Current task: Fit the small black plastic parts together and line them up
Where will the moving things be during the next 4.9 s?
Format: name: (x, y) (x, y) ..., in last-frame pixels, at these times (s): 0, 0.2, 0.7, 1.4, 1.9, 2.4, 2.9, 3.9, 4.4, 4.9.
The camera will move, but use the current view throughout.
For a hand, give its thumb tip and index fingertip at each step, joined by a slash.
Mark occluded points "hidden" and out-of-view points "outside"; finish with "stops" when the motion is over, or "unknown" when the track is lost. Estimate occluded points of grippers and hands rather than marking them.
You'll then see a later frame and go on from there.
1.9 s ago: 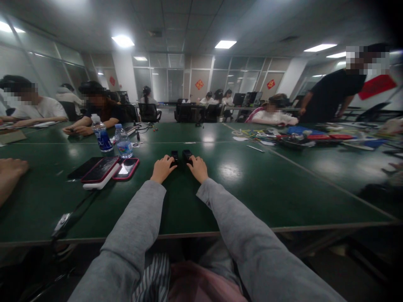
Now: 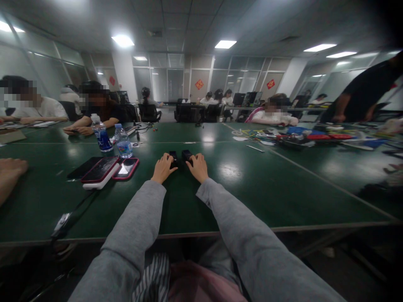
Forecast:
black plastic toy car shell: (173, 158) (173, 158) (168, 157) (159, 142) (160, 157) (164, 157) (163, 155) (169, 157) (164, 155) (165, 154)
black plastic toy car shell: (187, 157) (187, 157) (196, 155) (200, 143) (189, 157) (188, 157) (186, 157) (185, 157) (186, 156) (184, 152)
green toy car chassis: hidden hidden hidden (167, 158) (167, 158) (172, 158) (175, 158) stops
left hand: (176, 168)/(172, 162) (177, 167)/(174, 158) (173, 164)/(173, 159) (164, 154)/(164, 148) (163, 163)/(163, 158) (169, 166)/(169, 157) (174, 166)/(177, 160) (172, 160)/(171, 153) (161, 155)/(164, 150) (161, 151)/(163, 148)
right hand: (188, 162)/(191, 160) (188, 164)/(190, 160) (197, 162)/(199, 158) (198, 153)/(201, 151) (187, 163)/(192, 158) (188, 164)/(189, 156) (189, 164)/(188, 156) (189, 164)/(189, 156) (187, 160)/(189, 152) (183, 159)/(182, 151)

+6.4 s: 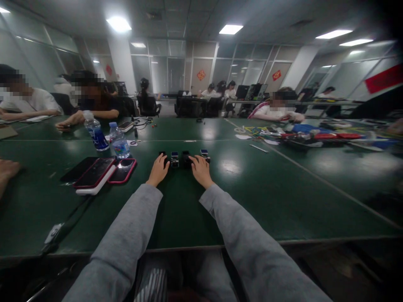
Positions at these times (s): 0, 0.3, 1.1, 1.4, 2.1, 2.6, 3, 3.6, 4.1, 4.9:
left hand: (169, 162)/(167, 157) (168, 163)/(167, 157) (168, 165)/(168, 158) (168, 165)/(167, 158) (167, 168)/(168, 159) (167, 169)/(168, 158) (167, 170)/(168, 159) (174, 169)/(175, 162) (175, 168)/(177, 162) (164, 161)/(166, 159)
right hand: (194, 165)/(190, 158) (191, 167)/(186, 159) (190, 169)/(186, 160) (190, 169)/(186, 160) (189, 170)/(186, 161) (188, 170)/(186, 161) (188, 170)/(185, 160) (188, 171)/(186, 160) (188, 170)/(186, 160) (201, 164)/(201, 157)

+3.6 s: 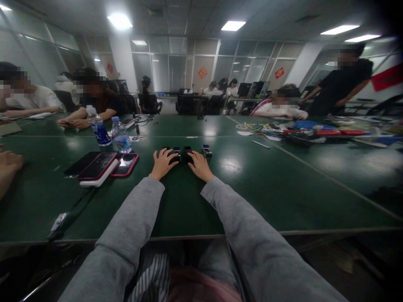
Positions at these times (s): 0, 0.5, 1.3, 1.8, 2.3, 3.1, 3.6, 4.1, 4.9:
green toy car chassis: (207, 151) (207, 151) (205, 151) (201, 152) (201, 152) (277, 180) (299, 189) (334, 203) (334, 203)
left hand: (177, 162)/(177, 155) (177, 161)/(179, 155) (167, 154)/(169, 152) (166, 153)/(168, 150) (165, 152)/(166, 149) (161, 156)/(163, 159) (162, 157)/(164, 160) stops
right hand: (190, 163)/(188, 154) (190, 163)/(188, 153) (203, 157)/(203, 151) (200, 159)/(200, 152) (201, 159)/(203, 149) (279, 187)/(284, 180) unknown

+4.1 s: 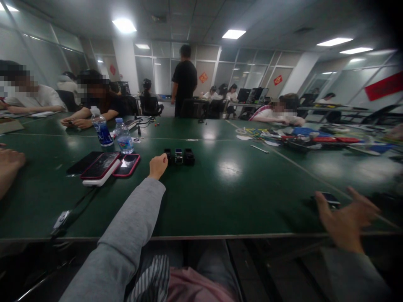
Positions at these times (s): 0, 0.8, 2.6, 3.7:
black plastic toy car shell: (189, 156) (194, 159) (312, 202) (199, 151)
right hand: (320, 198)/(353, 187) (194, 163)/(196, 155) (315, 211)/(320, 195) (189, 162)/(193, 149)

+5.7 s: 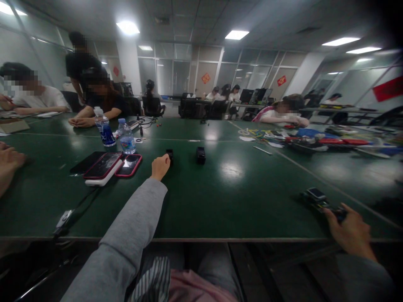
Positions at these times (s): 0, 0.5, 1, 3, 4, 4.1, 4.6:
black plastic toy car shell: (170, 156) (170, 156) (174, 161) (316, 201) (185, 157) stops
green toy car chassis: (321, 204) (324, 205) (330, 207) hidden hidden hidden hidden
left hand: (167, 158)/(168, 162) (166, 156)/(161, 154) (173, 156)/(166, 150) (173, 157)/(175, 160) (178, 161)/(179, 155) (181, 164)/(182, 156) (183, 167)/(186, 158)
right hand: (323, 207)/(341, 202) (323, 211)/(344, 206) (271, 179)/(291, 167) (314, 208)/(319, 191) (196, 159)/(197, 150) (198, 161)/(199, 151) (199, 165)/(199, 155)

